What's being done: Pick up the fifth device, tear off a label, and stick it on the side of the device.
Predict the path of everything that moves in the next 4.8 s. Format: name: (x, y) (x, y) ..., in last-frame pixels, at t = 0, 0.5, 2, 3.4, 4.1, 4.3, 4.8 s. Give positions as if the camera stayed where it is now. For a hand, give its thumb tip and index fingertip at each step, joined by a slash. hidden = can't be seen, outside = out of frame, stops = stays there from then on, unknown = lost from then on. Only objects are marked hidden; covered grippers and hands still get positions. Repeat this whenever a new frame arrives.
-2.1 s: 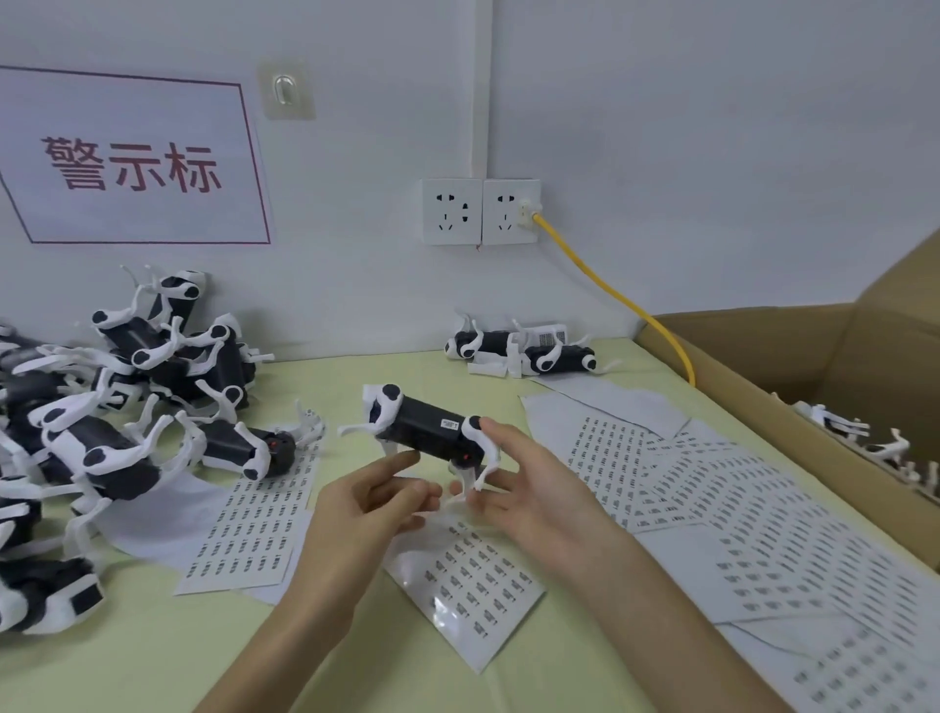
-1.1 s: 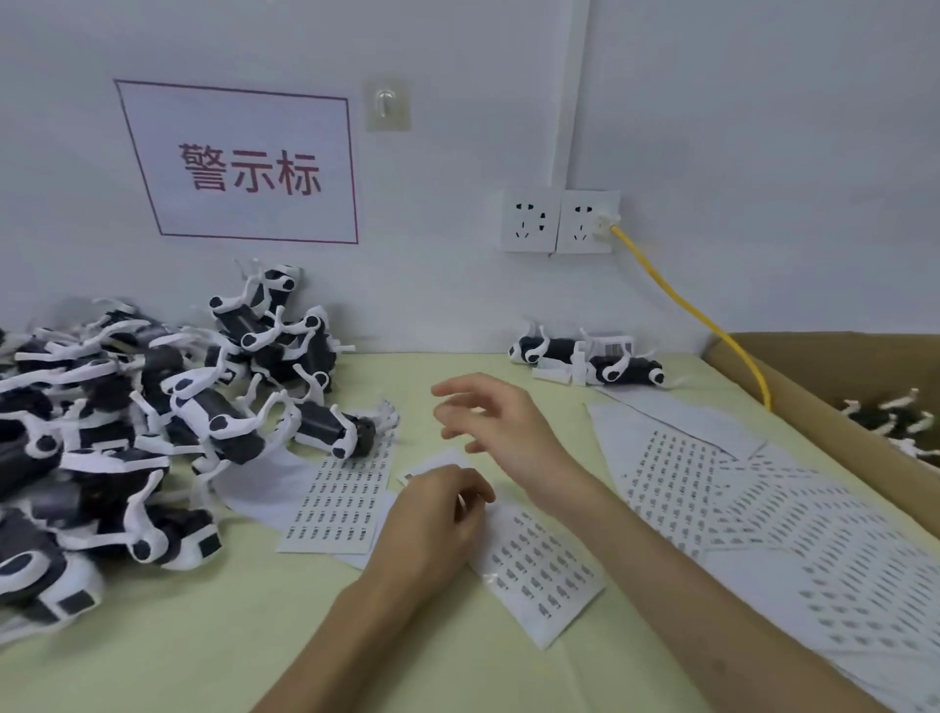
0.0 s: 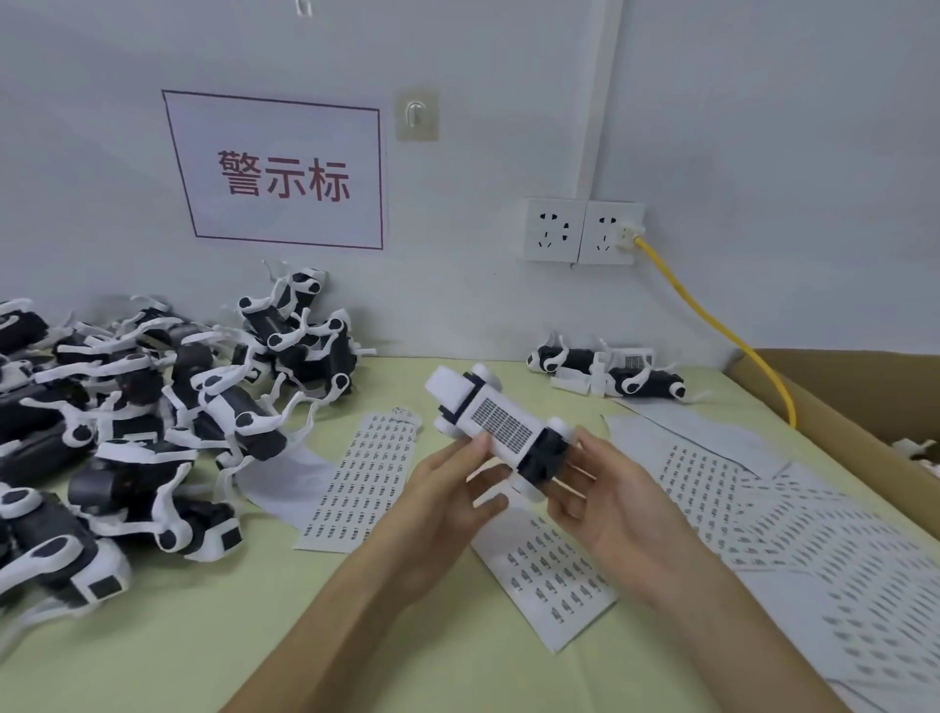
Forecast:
black and white robot dog toy: (499, 426) (501, 457) (523, 479) (437, 427) (463, 443) (485, 455) (491, 457)
small white label sheet: (536, 566) (536, 566) (536, 566) (527, 559) (567, 473) (556, 459) (563, 473)
white plastic cover with grille: (501, 423) (509, 450) (541, 476) (561, 402) stops
left hand: (495, 432)/(522, 432) (508, 456)/(525, 462) (510, 478)/(530, 476) (437, 414)/(461, 424) (460, 406)/(476, 410) (482, 421)/(525, 417) (484, 427)/(519, 423)
right hand: (568, 429)/(544, 439) (525, 449)/(531, 420) (527, 506)/(524, 470) (521, 547)/(546, 509) (596, 439)/(594, 423) (587, 440)/(575, 429) (539, 463)/(552, 436)

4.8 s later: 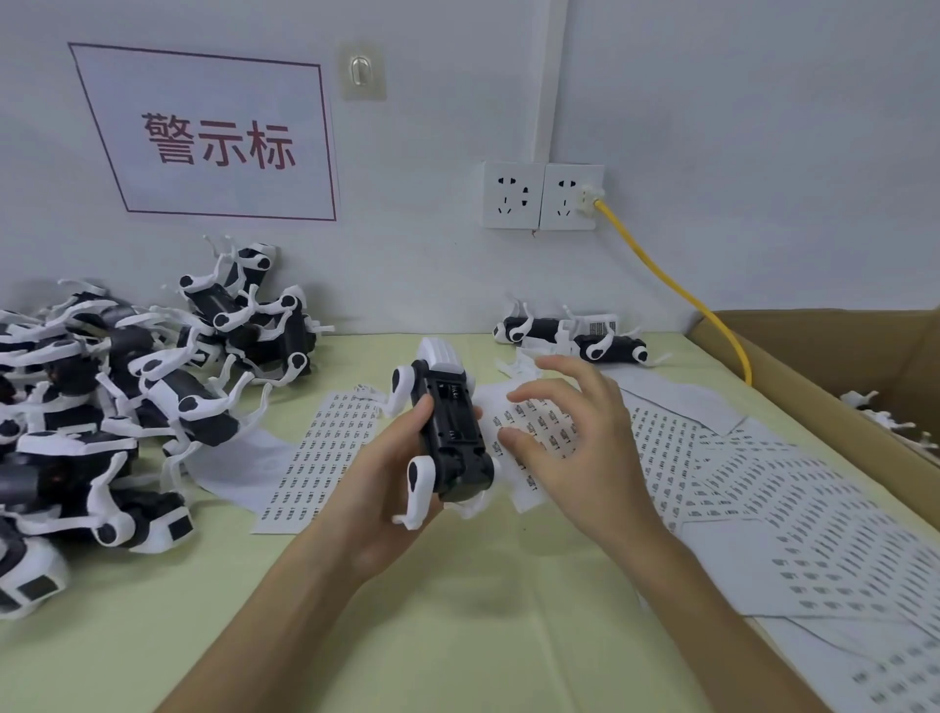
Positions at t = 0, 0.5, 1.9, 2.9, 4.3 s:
black and white robot dog toy: (448, 426) (456, 433) (485, 459) (390, 396) (421, 405)
small white label sheet: (521, 438) (517, 458) (521, 501) (458, 471) (462, 488)
left hand: (439, 397)/(477, 391) (448, 398)/(480, 388) (483, 434)/(513, 440) (370, 367)/(397, 353) (404, 367)/(456, 373)
right hand: (499, 431)/(510, 403) (506, 441)/(509, 428) (505, 454)/(506, 466) (530, 424)/(524, 425) (520, 431)/(497, 413)

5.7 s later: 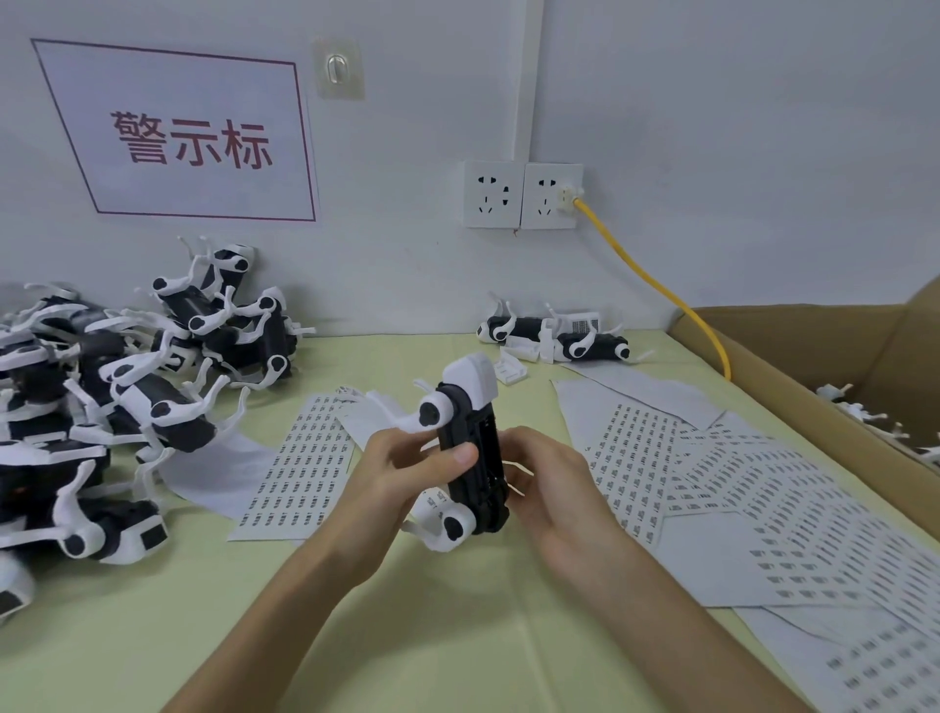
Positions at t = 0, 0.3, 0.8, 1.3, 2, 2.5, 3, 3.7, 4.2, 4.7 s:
black and white robot dog toy: (470, 448) (441, 421) (381, 407) (405, 385) (406, 386) (403, 387) (404, 388) (401, 390) (400, 390) (424, 394)
small white label sheet: (411, 470) (431, 488) (436, 484) (422, 483) (423, 487) (425, 490) (424, 490) (427, 490) (432, 489) (437, 490)
left hand: (473, 442)/(495, 446) (446, 413)/(468, 409) (385, 398)/(389, 392) (418, 397)/(451, 409) (432, 407)/(434, 392) (429, 407)/(430, 397) (429, 410)/(430, 395) (426, 411)/(423, 398) (418, 410)/(418, 394) (439, 413)/(450, 400)
right hand: (496, 446)/(477, 449) (509, 408)/(514, 415) (489, 431)/(452, 406) (445, 474)/(414, 405) (450, 468)/(414, 408) (446, 471)/(409, 410) (449, 469)/(413, 414) (450, 469)/(410, 419) (467, 446)/(464, 435) (460, 432)/(472, 382)

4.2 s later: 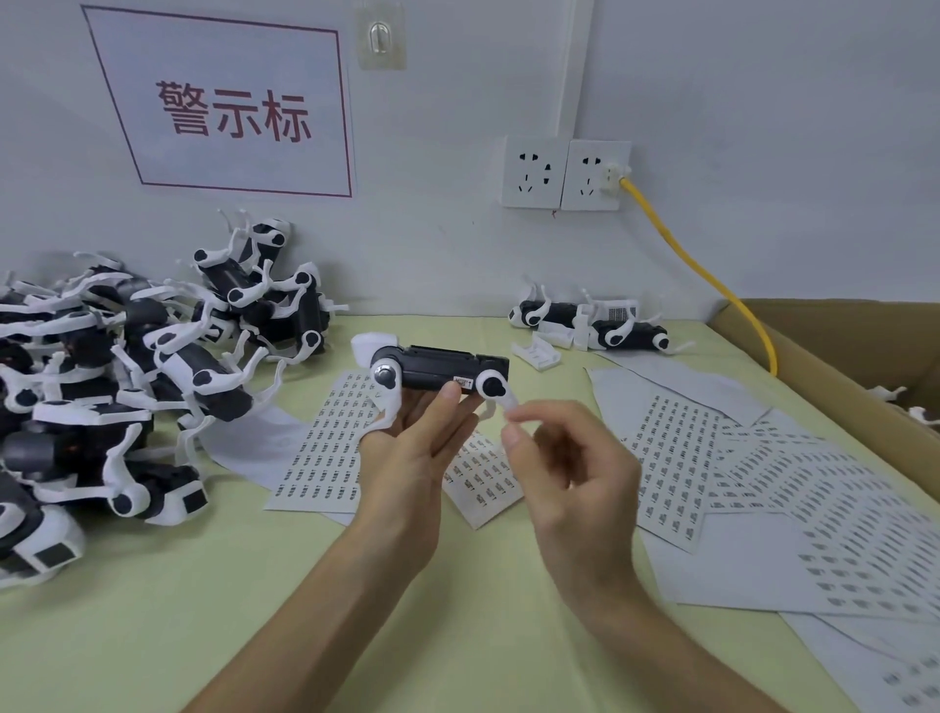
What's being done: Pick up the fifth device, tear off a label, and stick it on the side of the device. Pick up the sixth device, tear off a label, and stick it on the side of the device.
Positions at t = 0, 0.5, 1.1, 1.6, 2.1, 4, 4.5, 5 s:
black and white robot dog toy: (438, 369) (464, 374) (456, 378) (458, 370) (460, 380) hidden hidden hidden
black and white robot dog toy: (204, 381) (204, 381) (204, 381) (204, 381) (204, 381) (204, 381) (204, 381) (377, 360)
small white label sheet: (467, 470) (473, 476) (474, 476) (479, 478) (474, 475) (456, 442) (415, 440) (415, 440)
left hand: (456, 391)/(455, 374) (477, 395)/(488, 382) (472, 391)/(480, 383) (472, 381)/(490, 377) (428, 376)/(475, 401) (477, 453)/(481, 436) unknown
right hand: (508, 429)/(506, 417) (500, 414)/(515, 364) (487, 428)/(508, 375) (493, 430)/(509, 370) (487, 432)/(494, 388) (576, 399)/(553, 395) (207, 403)/(203, 330) (417, 330)/(401, 343)

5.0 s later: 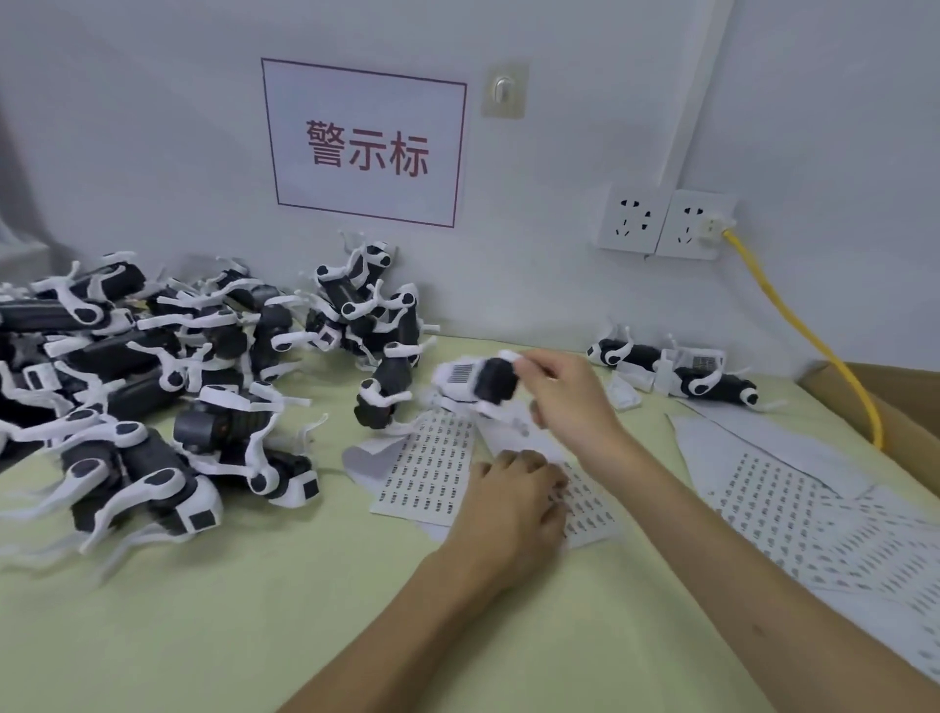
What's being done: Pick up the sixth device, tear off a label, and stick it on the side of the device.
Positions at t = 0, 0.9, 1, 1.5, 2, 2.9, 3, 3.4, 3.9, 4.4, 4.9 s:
black and white robot dog toy: (473, 382) (587, 443) (592, 444) (606, 450) (612, 465) (598, 467) (597, 466) (607, 477) (611, 483) stops
small white label sheet: (551, 478) (591, 485) (589, 485) (596, 485) (594, 485) (578, 476) (575, 477) (585, 479) stops
white plastic cover with grille: (461, 378) (602, 442) (607, 441) (622, 440) (628, 458) (624, 466) (622, 466) (636, 482) stops
left hand: (557, 494)/(562, 471) (608, 437)/(608, 439) (614, 431)/(609, 442) (610, 438)/(612, 454) (610, 449)/(627, 465) (617, 450)/(633, 459) (609, 459)/(628, 467) (627, 477)/(629, 469) (631, 486)/(635, 494) (634, 489)/(640, 493) (623, 489)/(630, 510)
right hand: (518, 359)/(500, 369) (621, 446)/(608, 427) (604, 452)/(605, 430) (624, 451)/(592, 448) (600, 483)/(618, 465) (597, 487)/(601, 442) (594, 488)/(596, 444) (603, 508)/(622, 476) (601, 521)/(627, 487) (613, 521)/(613, 473) (594, 519)/(614, 479)

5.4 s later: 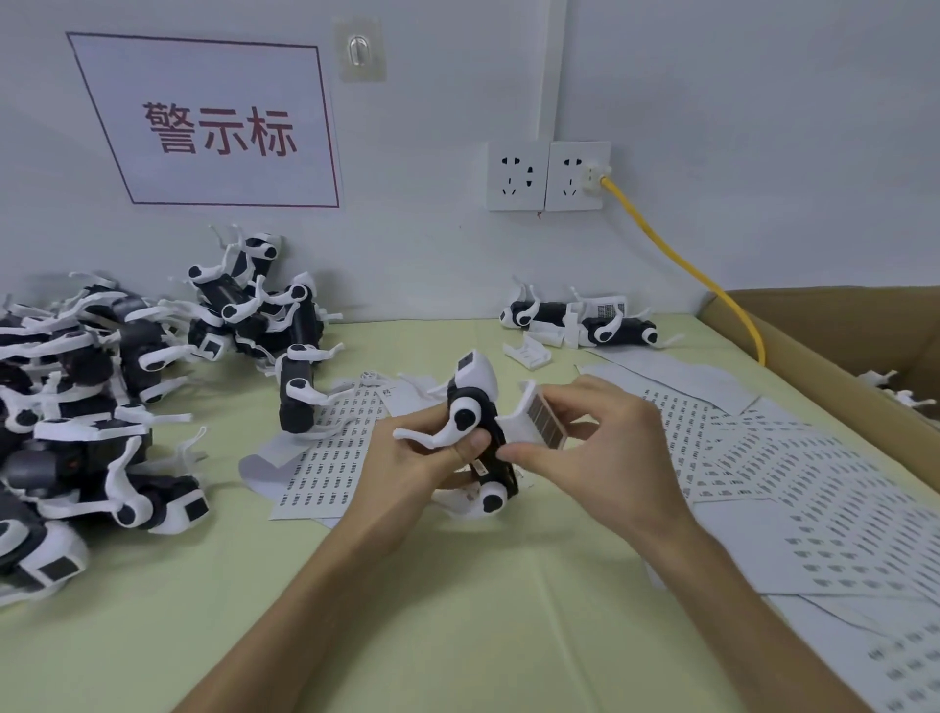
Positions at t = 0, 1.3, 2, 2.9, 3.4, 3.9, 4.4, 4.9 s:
black and white robot dog toy: (479, 434) (492, 432) (593, 370) hidden hidden hidden hidden hidden
black and white robot dog toy: (298, 384) (298, 384) (298, 384) (298, 384) (309, 356) (463, 364) (463, 388) (453, 385)
small white label sheet: (438, 444) (439, 419) (470, 464) stops
white plastic cover with grille: (532, 419) (526, 354) stops
left hand: (482, 434)/(489, 438) (473, 395)/(515, 420) (490, 432)/(502, 434) (365, 412)/(346, 362) (332, 400)/(319, 352) (471, 431)/(468, 373) (445, 380)/(494, 389) (437, 380)/(481, 389)
right hand: (496, 451)/(515, 404) (496, 408)/(512, 431) (610, 362)/(578, 372) (495, 425)/(475, 437) (493, 425)/(472, 427) (476, 406)/(485, 364) (513, 389)/(470, 400) (455, 449)/(471, 379)

